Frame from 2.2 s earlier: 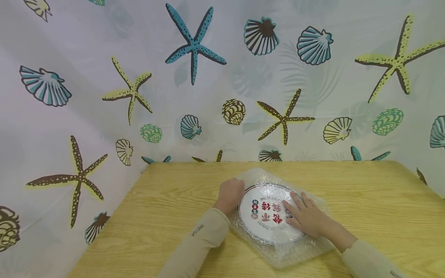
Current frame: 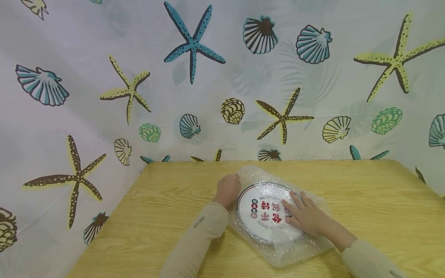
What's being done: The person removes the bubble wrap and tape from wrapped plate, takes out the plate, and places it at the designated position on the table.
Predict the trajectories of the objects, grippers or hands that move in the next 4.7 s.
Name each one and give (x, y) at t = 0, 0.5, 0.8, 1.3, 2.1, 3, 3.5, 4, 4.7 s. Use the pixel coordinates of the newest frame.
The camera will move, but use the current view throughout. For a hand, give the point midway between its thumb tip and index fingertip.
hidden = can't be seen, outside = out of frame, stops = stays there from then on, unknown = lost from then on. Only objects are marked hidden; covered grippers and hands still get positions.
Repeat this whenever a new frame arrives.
left hand: (238, 180) (239, 177) (238, 176) (236, 174) (236, 170) (234, 177) stops

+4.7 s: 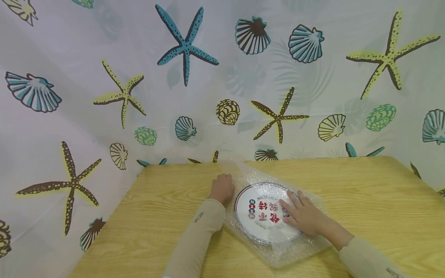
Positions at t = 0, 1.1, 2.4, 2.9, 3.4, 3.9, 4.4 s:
left hand: (232, 180) (233, 183) (234, 185) (236, 187) stops

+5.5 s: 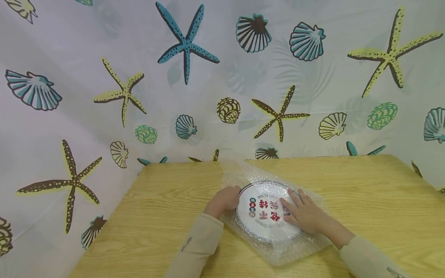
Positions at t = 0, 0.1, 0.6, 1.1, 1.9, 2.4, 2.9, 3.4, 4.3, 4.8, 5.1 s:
left hand: (240, 192) (240, 192) (248, 195) (249, 197) (250, 203) unknown

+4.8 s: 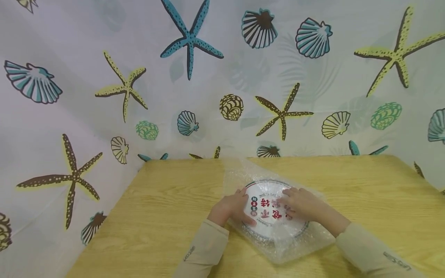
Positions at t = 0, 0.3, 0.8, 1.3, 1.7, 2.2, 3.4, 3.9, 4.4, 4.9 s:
left hand: (251, 205) (252, 205) (252, 205) (251, 206) (252, 206) (253, 206) (254, 208) (257, 210) stops
right hand: (280, 203) (276, 204) (277, 210) (277, 207) (279, 207) (278, 204) (282, 212) (272, 209) (278, 211) (277, 207)

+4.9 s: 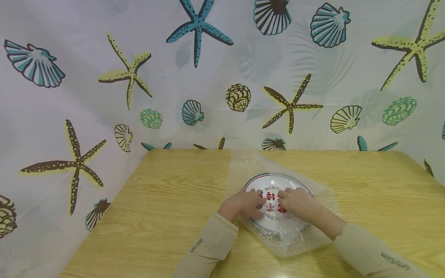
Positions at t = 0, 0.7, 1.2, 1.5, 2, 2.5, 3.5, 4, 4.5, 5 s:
right hand: (282, 201) (286, 200) (288, 199) (285, 198) (286, 199) (283, 193) (284, 185) (286, 183) (287, 181) (289, 178)

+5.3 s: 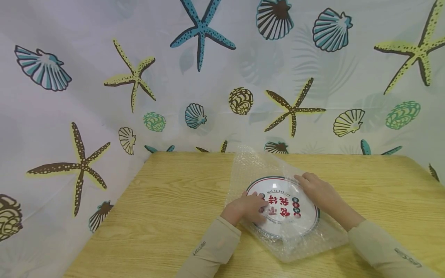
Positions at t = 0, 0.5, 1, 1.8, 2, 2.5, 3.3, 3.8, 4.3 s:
right hand: (296, 180) (297, 179) (300, 182) (302, 183) (303, 182) (306, 180) (305, 178) stops

